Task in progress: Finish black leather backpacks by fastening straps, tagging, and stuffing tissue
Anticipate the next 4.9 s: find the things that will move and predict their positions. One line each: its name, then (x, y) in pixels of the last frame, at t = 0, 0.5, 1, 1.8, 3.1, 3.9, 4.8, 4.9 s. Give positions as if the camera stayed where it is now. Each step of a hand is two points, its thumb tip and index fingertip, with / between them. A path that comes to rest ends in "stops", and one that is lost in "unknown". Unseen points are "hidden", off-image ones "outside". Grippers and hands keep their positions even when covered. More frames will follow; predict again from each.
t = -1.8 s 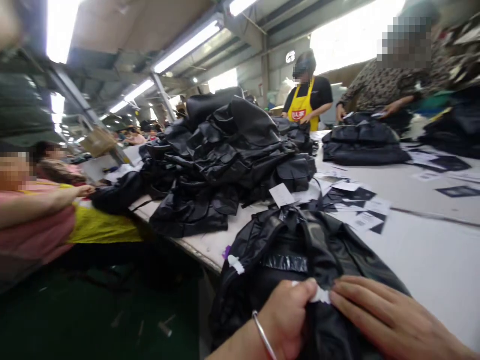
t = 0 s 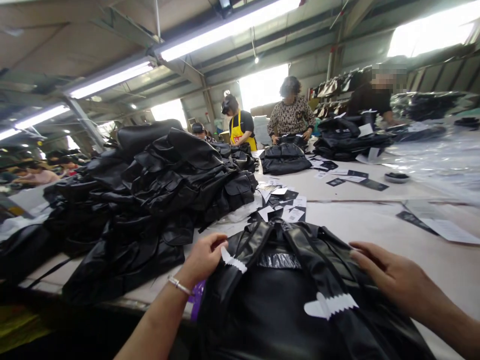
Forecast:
black leather backpack with white strap ties: (289, 298) (292, 297) (291, 289) (287, 256) (289, 263) (279, 258) stops
left hand: (230, 245)/(229, 243) (266, 232)/(264, 230) (227, 243)/(232, 253) (207, 269)/(214, 252) (251, 247)/(239, 251) (316, 292)/(304, 262) (333, 280)/(328, 250) (333, 279)/(327, 250)
right hand: (352, 255)/(348, 248) (314, 245)/(310, 230) (347, 254)/(346, 271) unknown

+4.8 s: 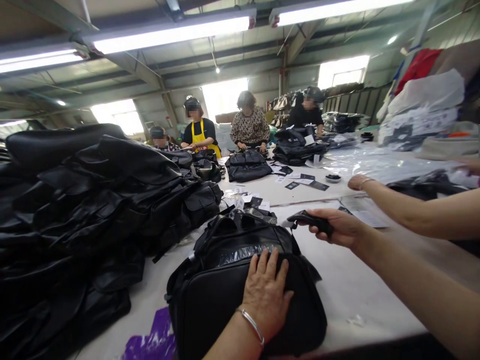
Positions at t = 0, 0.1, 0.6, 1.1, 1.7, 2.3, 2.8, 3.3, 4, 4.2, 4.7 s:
black leather backpack with white strap ties: (246, 280) (246, 281) (243, 282) (240, 284) (240, 281) (244, 275) (246, 269) (249, 273) (237, 286) (237, 288) (242, 285)
left hand: (295, 294)/(289, 262) (295, 293)/(288, 262) (273, 287)/(283, 274) (290, 317)/(288, 281) (280, 318)/(285, 299) (271, 240)/(266, 238) (257, 221)/(259, 222) unknown
right hand: (305, 214)/(302, 218) (300, 220)/(298, 225) (289, 291)/(291, 306) (288, 307)/(289, 315) (272, 278)/(264, 258) (268, 289)/(259, 264) (267, 286)/(259, 263) (264, 290)/(258, 265) (266, 297)/(260, 268) stops

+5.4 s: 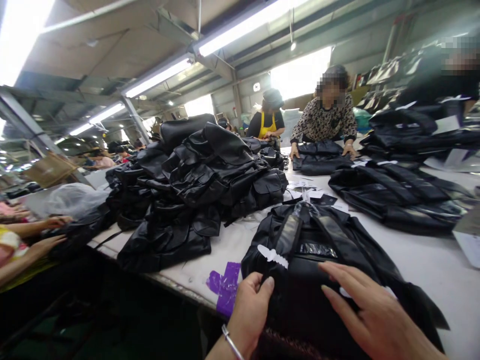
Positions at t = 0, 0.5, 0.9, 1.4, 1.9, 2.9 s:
black leather backpack with white strap ties: (319, 272) (318, 273) (318, 272) (310, 271) (311, 267) (314, 266)
left hand: (274, 277)/(274, 286) (277, 282)/(275, 290) (277, 275)/(274, 286) (272, 285)/(274, 294) (266, 262)/(265, 253) (268, 256)/(266, 259)
right hand: (325, 286)/(316, 264) (282, 258)/(288, 263) (280, 260)/(288, 263) (286, 288)/(277, 264) (286, 295)/(273, 266) (293, 296)/(271, 289)

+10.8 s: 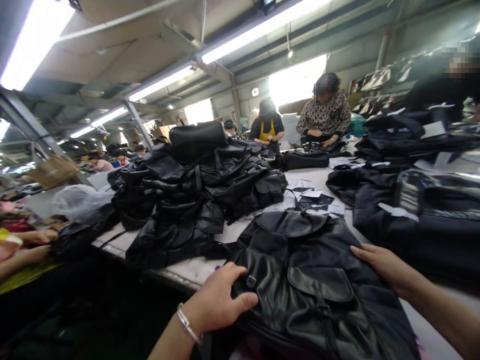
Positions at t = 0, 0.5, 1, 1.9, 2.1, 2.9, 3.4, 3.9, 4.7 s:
black leather backpack with flap and buckled pockets: (304, 280) (304, 297) (295, 288) (298, 295) (297, 295) (298, 299) (297, 301) (300, 293) (300, 297)
left hand: (255, 299)/(249, 275) outside/(264, 328) (271, 262)/(264, 243) (256, 287)/(261, 294) (256, 284)/(263, 285) (262, 290)/(251, 253) (253, 284)/(250, 254) (275, 273)/(279, 267) (284, 265)/(280, 263)
right hand: (351, 249)/(345, 257) (318, 234)/(319, 232) (266, 227)/(269, 229) (260, 244)/(264, 248) (261, 241)/(264, 244) (272, 223)/(273, 229) (261, 237)/(262, 245) (293, 257)/(283, 247) (297, 230)/(296, 233)

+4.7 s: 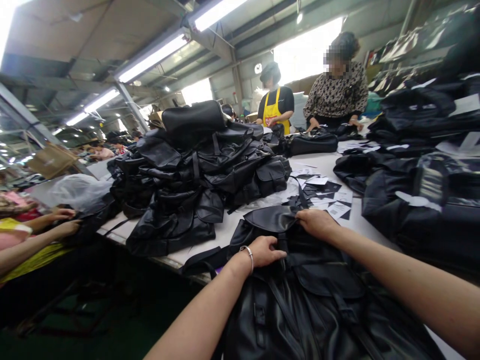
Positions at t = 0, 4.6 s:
black leather backpack with flap and buckled pockets: (300, 285) (294, 275)
left hand: (285, 256)/(281, 254) (238, 244)/(246, 232)
right hand: (300, 221)/(299, 223) (324, 230)/(329, 228)

